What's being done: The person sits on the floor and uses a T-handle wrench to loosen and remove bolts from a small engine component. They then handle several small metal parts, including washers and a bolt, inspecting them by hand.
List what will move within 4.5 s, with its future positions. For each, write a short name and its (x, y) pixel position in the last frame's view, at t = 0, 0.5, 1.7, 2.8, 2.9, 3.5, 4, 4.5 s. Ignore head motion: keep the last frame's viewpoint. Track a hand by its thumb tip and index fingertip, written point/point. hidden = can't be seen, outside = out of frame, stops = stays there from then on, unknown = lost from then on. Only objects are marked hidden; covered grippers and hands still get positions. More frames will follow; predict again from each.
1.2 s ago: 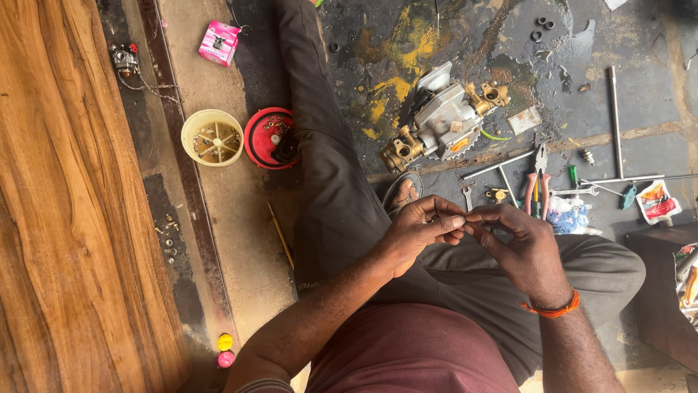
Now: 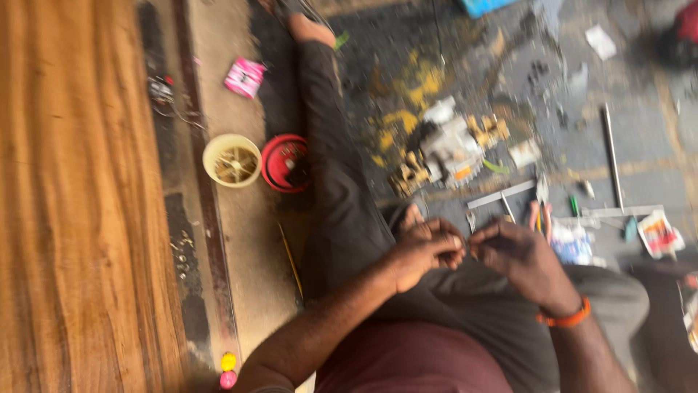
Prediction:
bunch of small metal washers: hidden (464, 243) (456, 238) (464, 224) (464, 224) (460, 217) (457, 213) (445, 217)
left hand: (456, 239)/(458, 241) (456, 234)/(455, 239) (452, 233)/(447, 234) (453, 227)/(455, 227) (452, 226)/(454, 225) (450, 221)/(449, 221) (444, 216)/(446, 217) (439, 213)/(443, 215)
right hand: (480, 254)/(473, 243) (482, 247)/(480, 240) (483, 243)/(482, 237) (486, 232)/(479, 217) (488, 230)/(480, 215) (482, 224)/(475, 213) (482, 224)/(476, 214) (474, 218)/(471, 212)

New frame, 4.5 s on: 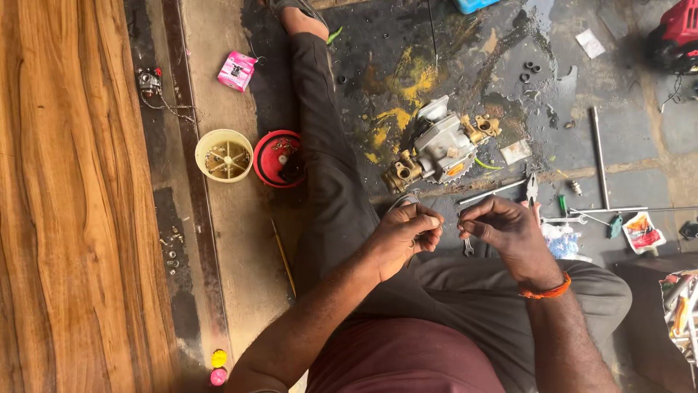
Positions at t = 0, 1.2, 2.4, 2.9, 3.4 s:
bunch of small metal washers: (441, 224) (419, 231) hidden (175, 311) hidden
left hand: (434, 219)/(438, 222) (406, 190)/(445, 203) (239, 253)/(238, 256) (187, 311)/(182, 301) (193, 305)/(169, 320)
right hand: (470, 226)/(467, 219) (440, 231)/(442, 217) unknown

